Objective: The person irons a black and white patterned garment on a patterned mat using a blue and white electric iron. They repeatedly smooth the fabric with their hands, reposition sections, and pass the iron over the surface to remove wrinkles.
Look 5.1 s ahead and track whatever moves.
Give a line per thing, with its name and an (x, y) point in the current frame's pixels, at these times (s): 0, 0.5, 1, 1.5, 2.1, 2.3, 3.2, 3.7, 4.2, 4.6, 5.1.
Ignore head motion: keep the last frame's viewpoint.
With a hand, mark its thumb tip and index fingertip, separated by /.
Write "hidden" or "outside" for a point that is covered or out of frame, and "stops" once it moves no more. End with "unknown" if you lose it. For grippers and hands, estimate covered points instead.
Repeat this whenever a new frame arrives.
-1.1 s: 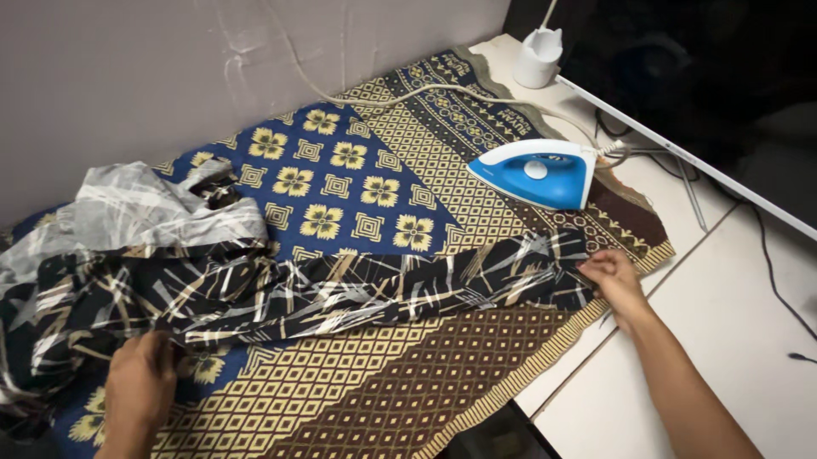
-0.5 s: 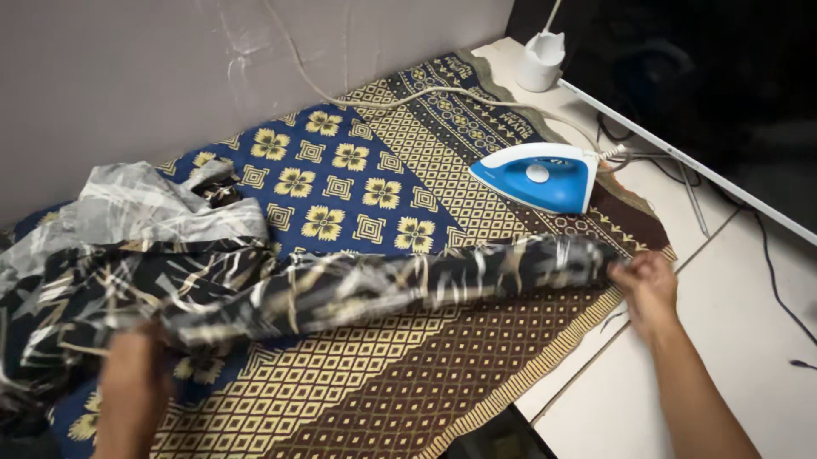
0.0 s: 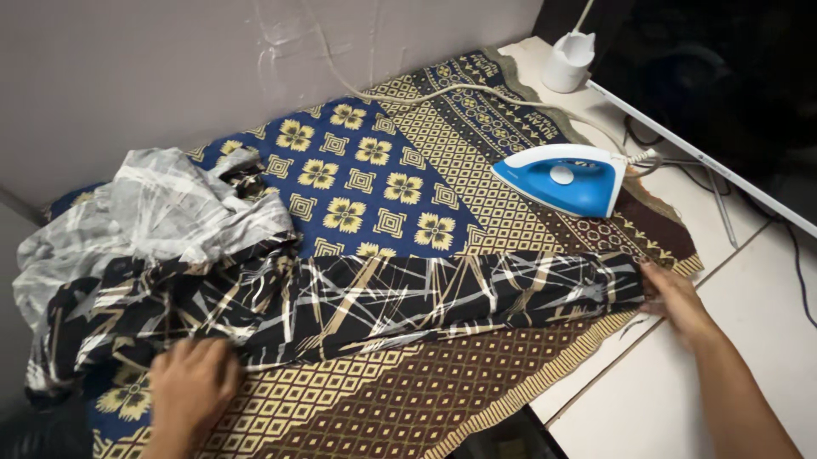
black and white patterned shirt: (253, 288) (253, 288) (261, 285) (255, 290) (270, 279) (264, 314) (258, 313) (174, 220) (255, 277) (262, 279) (260, 281)
left hand: (236, 361)/(226, 342) (386, 321)/(366, 276) (368, 321)/(352, 278) (224, 353)/(220, 341) (231, 380)/(237, 363) (215, 430)/(226, 410) (274, 303)/(289, 284) (156, 207)/(163, 189) (259, 347)/(269, 327) (262, 338)/(265, 325) (258, 333)/(264, 327)
right hand: (646, 265)/(633, 275) (644, 260)/(637, 263) (636, 275)/(631, 275) (441, 272)/(436, 262) (341, 260)/(328, 262) (316, 288)/(310, 292) (369, 306)/(366, 298) (536, 221)/(534, 203) (552, 297)/(543, 279) (572, 283)/(591, 270) (570, 273)/(584, 268)

